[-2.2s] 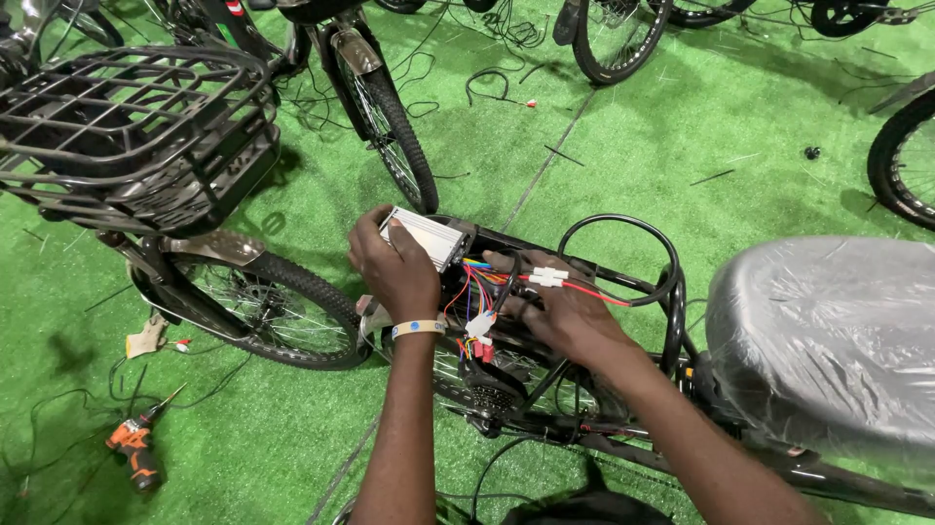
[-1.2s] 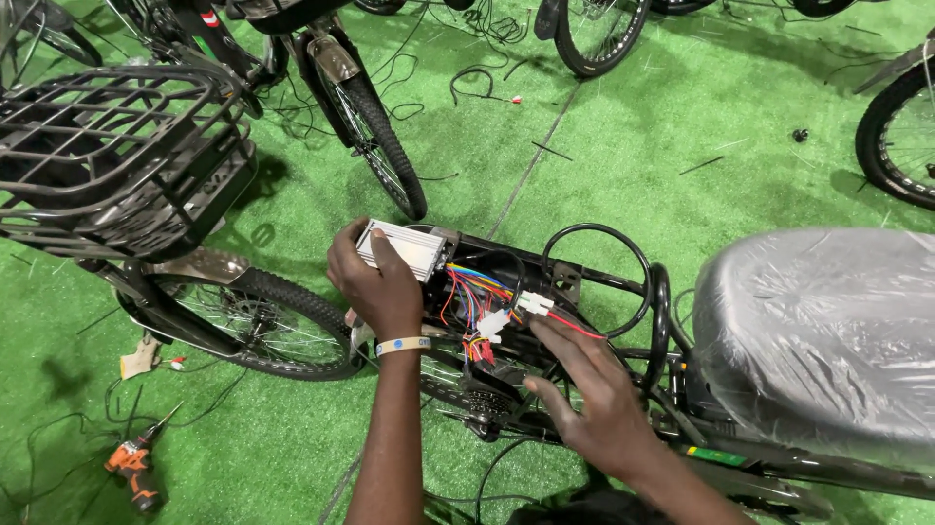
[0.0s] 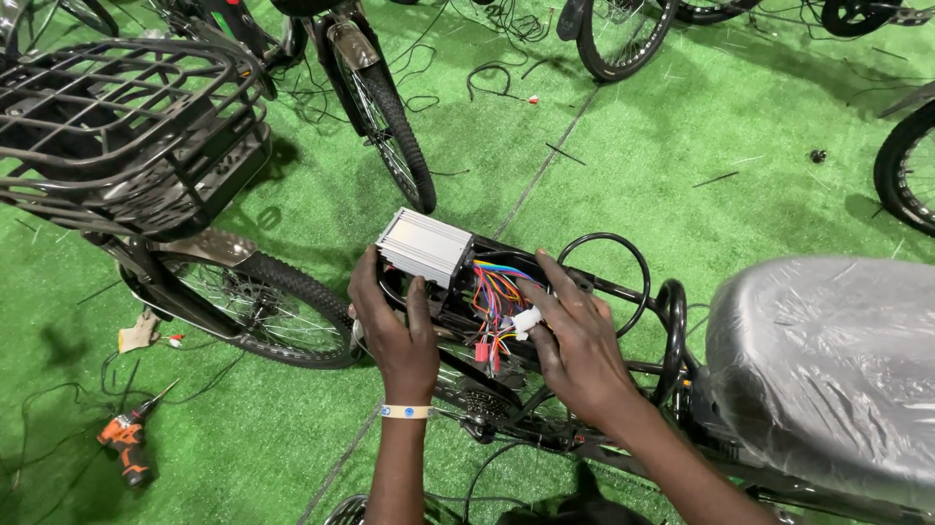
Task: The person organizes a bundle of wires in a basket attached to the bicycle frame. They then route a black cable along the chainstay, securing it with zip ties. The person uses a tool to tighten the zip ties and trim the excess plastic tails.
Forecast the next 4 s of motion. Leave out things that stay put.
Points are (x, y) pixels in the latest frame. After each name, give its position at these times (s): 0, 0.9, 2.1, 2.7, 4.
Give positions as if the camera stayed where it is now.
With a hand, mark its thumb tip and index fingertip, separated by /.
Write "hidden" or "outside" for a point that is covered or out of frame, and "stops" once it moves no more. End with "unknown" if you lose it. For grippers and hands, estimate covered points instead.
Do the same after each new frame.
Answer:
silver controller box with colored wires: (425, 246) (423, 248) hidden hidden (377, 155)
black cable with plug: hidden hidden (559, 474) (568, 477) (636, 440)
left hand: (412, 276)/(369, 248) (412, 279)/(369, 248) (532, 498)/(513, 471) (564, 520)/(540, 486) (457, 431)/(457, 430)
right hand: (540, 327)/(517, 282) (591, 322)/(588, 325) (587, 486)/(583, 468) (558, 509)/(556, 504) (675, 481)/(676, 466)

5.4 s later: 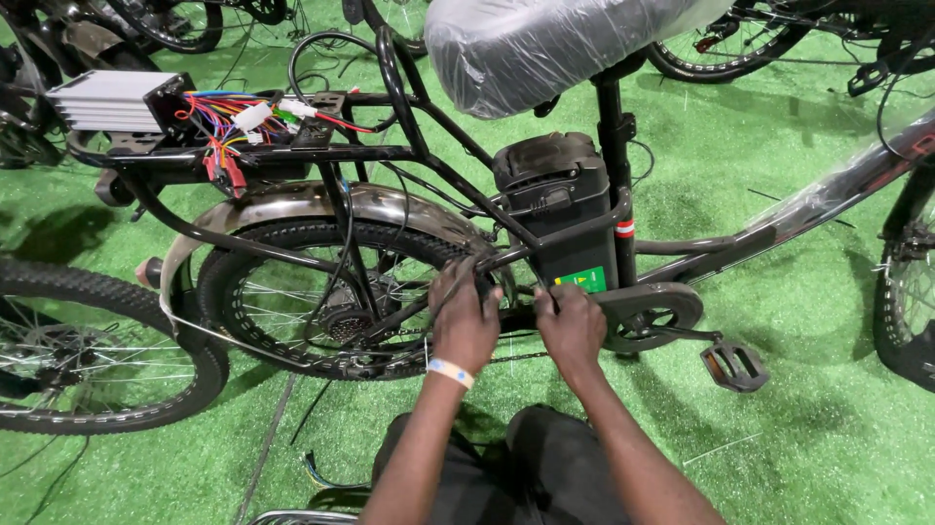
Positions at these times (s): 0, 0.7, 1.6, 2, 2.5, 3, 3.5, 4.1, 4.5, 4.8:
black cable with plug: (535, 280) (550, 308) (535, 354) (542, 368) (561, 411) (508, 382) (522, 369) (522, 350) stops
short black motor lead: hidden hidden hidden hidden hidden (420, 377) (429, 374) (460, 354) (449, 365) (458, 362)
left hand: (498, 291)/(474, 259) (530, 291)/(532, 285) (512, 340)/(503, 314) (471, 394)/(463, 376) (457, 339)/(445, 321) (422, 378)/(421, 375) (432, 370)/(426, 367) (457, 352)/(449, 342) (437, 368)/(447, 361) (464, 360)/(459, 354)
right hand: (540, 294)/(550, 299) (576, 320)/(578, 319) (536, 375)/(541, 371) (570, 393)/(563, 387) (594, 351)/(606, 346) (484, 379)/(490, 375) (528, 380)/(535, 369) (503, 362)/(505, 351) (508, 371)/(513, 364) (512, 356)/(513, 373)

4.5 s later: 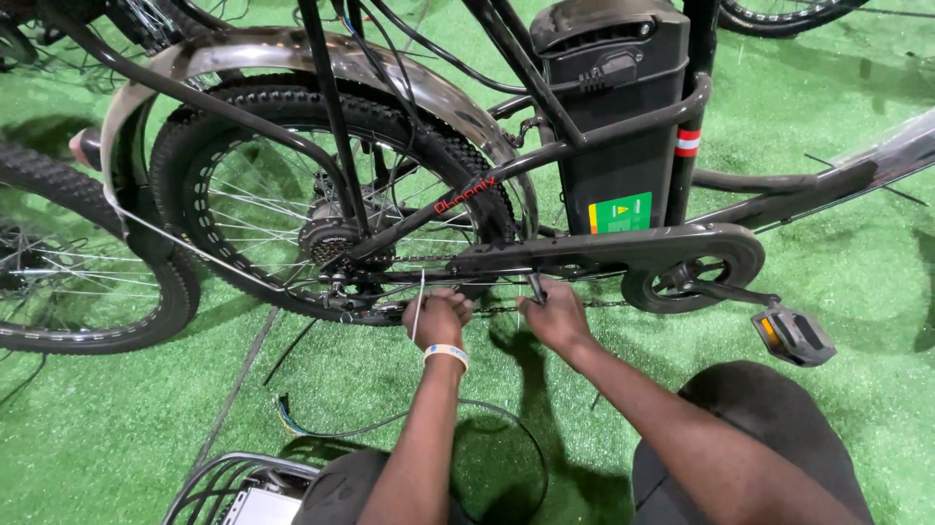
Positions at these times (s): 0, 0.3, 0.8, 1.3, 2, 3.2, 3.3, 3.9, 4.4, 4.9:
black cable with plug: (536, 289) (532, 288) (521, 300) (543, 293) (526, 291) (536, 306) (524, 299) (558, 265) (543, 267) (534, 266)
short black motor lead: (450, 295) (461, 293) (476, 288) (480, 285) (479, 291) (484, 336) (488, 319) (503, 275) (510, 270) (501, 269)
left hand: (437, 297)/(449, 290) (468, 291)/(463, 285) (473, 280)/(458, 271) (472, 283)/(460, 276) (482, 280)/(482, 278) (483, 318)/(487, 314) (485, 302)/(486, 297) (505, 282)/(512, 273) (494, 275)/(512, 267) (489, 275)/(503, 272)
right hand: (517, 308)/(523, 302) (524, 289)/(524, 308) (500, 307)/(490, 288) (517, 294)/(533, 283) (500, 291)/(504, 294) (515, 331)/(511, 318) (514, 334)/(511, 320) (542, 276)/(544, 290) (551, 271)/(541, 269) (547, 274)/(538, 263)

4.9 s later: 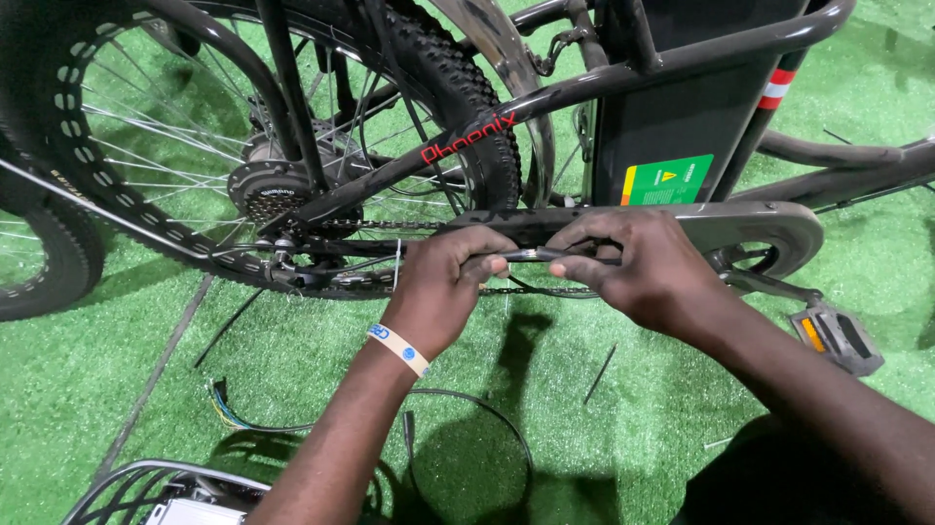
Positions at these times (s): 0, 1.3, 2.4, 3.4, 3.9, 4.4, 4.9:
black cable with plug: (555, 255) (542, 260) (546, 262) (542, 268) (540, 274) (536, 276) (529, 262)
short black motor lead: (508, 257) (503, 260) (505, 262) (503, 268) (505, 274) (503, 275) (496, 259)
right hand: (572, 268)/(560, 252) (567, 252)/(550, 257) (564, 276)/(564, 268) (556, 277)/(557, 271) (548, 286)/(556, 283) (545, 284)/(549, 289) (540, 260)/(522, 268)

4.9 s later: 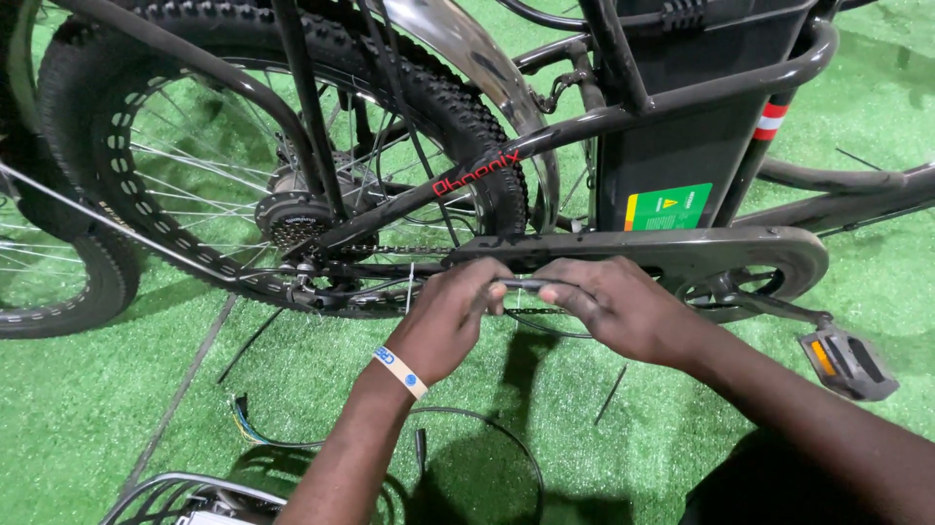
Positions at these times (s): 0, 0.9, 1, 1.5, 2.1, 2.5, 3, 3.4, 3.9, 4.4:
black cable with plug: (538, 284) (528, 307) (527, 306) (519, 316) (502, 311) (504, 301) (517, 305) (528, 309) stops
short black motor lead: (505, 283) (509, 306) (508, 306) (499, 315) (490, 314) (483, 314) (437, 290) (400, 271) stops
black wire basket of tools and parts: (197, 505) (197, 505) (197, 505) (197, 505) (197, 505) (197, 505) (197, 505) outside outside (362, 450)
left hand: (496, 290)/(509, 292) (493, 309)/(498, 321) (491, 309)/(500, 323) (488, 324)/(500, 332) (493, 339)/(494, 342) (486, 351)/(490, 326) (348, 514)/(350, 461) outside outside (249, 514)/(242, 490)
right hand: (547, 286)/(530, 292) (545, 310)/(528, 325) (541, 307)/(525, 320) (548, 323)/(532, 319) (529, 325)/(527, 331) (531, 346)/(538, 339) (411, 407)/(403, 356) outside (315, 456)/(336, 436) (301, 413)/(325, 407)

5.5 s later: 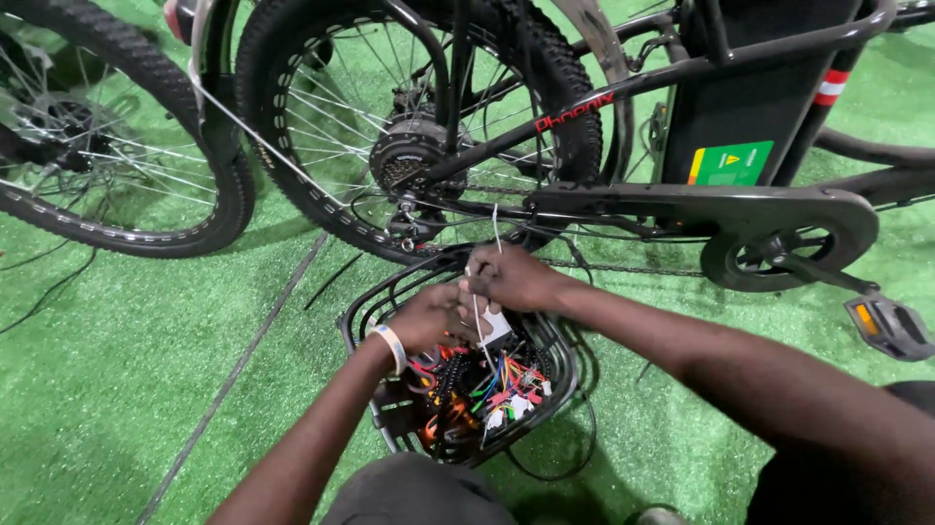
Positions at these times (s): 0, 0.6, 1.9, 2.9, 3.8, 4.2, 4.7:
black cable with plug: (579, 260) (551, 256) (573, 234) stops
short black motor lead: (475, 214) (475, 214) (499, 219) (507, 217) stops
white zip tie: (478, 314) hidden (652, 235) (588, 269) (565, 248) stops
left hand: (466, 308)/(473, 310) (537, 274)/(541, 276) (565, 235)/(560, 168) (567, 227)/(564, 190) (577, 222)/(573, 194) (576, 216)/(582, 192) (575, 218)/(585, 197)
right hand: (472, 288)/(472, 287) (567, 284)/(543, 260) (631, 226)/(643, 226) (582, 271)/(577, 268) (563, 251)/(565, 244) (568, 248)/(566, 241) (560, 241)/(563, 239)

